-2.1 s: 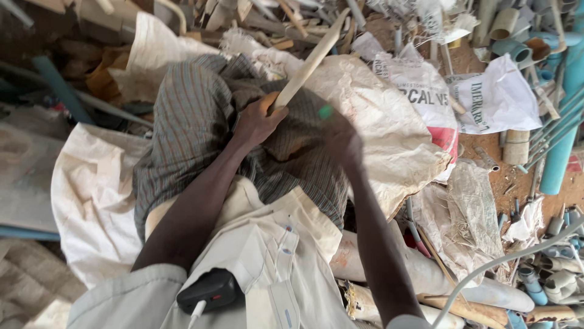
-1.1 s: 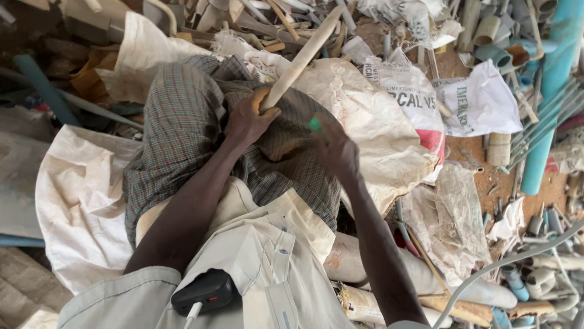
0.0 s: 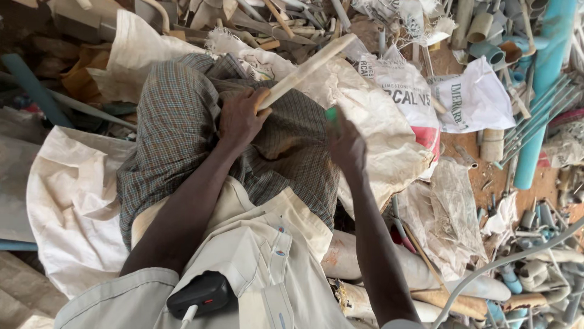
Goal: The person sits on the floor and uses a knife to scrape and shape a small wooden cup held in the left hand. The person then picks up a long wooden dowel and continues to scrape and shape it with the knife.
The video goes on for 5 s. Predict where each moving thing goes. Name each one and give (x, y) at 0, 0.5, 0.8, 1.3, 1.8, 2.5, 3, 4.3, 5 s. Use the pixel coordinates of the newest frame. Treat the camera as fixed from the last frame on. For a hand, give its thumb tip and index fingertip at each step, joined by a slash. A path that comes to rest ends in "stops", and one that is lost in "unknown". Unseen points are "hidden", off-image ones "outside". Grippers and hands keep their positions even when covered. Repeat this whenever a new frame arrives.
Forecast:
knife with green handle: (331, 111) (359, 110) (349, 114) (357, 105) (311, 120) (333, 96) (316, 115) (278, 119) (269, 120)
short cream pipe with jagged end: (294, 79) (300, 83) (301, 83) (294, 89) (288, 82) (282, 88) (282, 65) (227, 68) (236, 67)
left hand: (273, 112)/(270, 92) (273, 112)/(272, 92) (274, 112)/(272, 91) (275, 113)/(271, 93) (274, 108)/(271, 95) (273, 104)/(274, 94) (271, 103)/(272, 83) (221, 64)/(209, 47) (223, 65)/(216, 55)
right hand: (338, 120)/(347, 103) (346, 124)/(355, 109) (346, 124)/(353, 108) (347, 118)/(355, 103) (320, 123)/(319, 119) (332, 111)/(334, 100) (306, 135)/(309, 123) (275, 137)/(278, 124) (265, 133)/(273, 119)

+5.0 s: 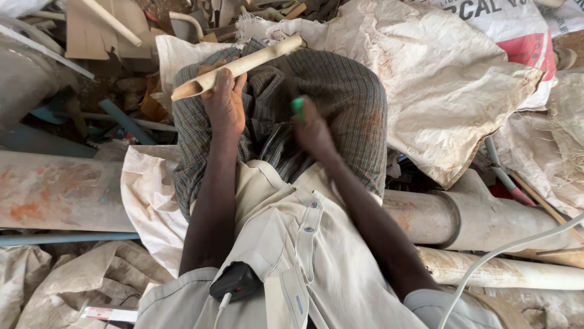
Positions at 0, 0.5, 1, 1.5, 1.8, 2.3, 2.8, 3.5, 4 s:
knife with green handle: (297, 101) (270, 108) (304, 94) (306, 97) (306, 97) (320, 91) (297, 99) (314, 92) (276, 95)
short cream pipe with jagged end: (239, 67) (246, 65) (246, 70) (241, 70) (241, 68) (238, 60) (249, 70) (233, 62) (228, 58)
left hand: (225, 70)/(219, 64) (226, 72)/(212, 63) (224, 75)/(213, 66) (228, 77)/(212, 65) (227, 78)/(211, 68) (204, 72)/(192, 61) (227, 77)/(214, 65) (169, 77)/(169, 67) (167, 73)/(167, 61)
right hand: (295, 116)/(301, 99) (286, 119)/(290, 99) (300, 111)/(309, 94) (300, 116)/(303, 101) (298, 115)/(302, 101) (314, 112)/(321, 99) (299, 116)/(299, 108) (310, 115)/(321, 97) (286, 116)/(290, 95)

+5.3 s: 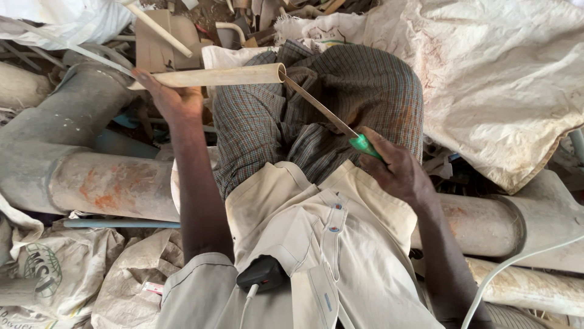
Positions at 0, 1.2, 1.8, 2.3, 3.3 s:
knife with green handle: (347, 131) (362, 139) (285, 127) (313, 105) (309, 117)
short cream pipe with jagged end: (210, 78) (164, 62) (183, 86) hidden hidden
left hand: (133, 76)/(147, 67) (97, 51)/(118, 34) (200, 72)/(189, 65) (43, 183)/(34, 187) (114, 163)/(99, 163)
right hand: (361, 155)/(363, 127) (373, 162)/(368, 134) (302, 155)/(303, 125) (320, 130)/(322, 110) (315, 137)/(319, 116)

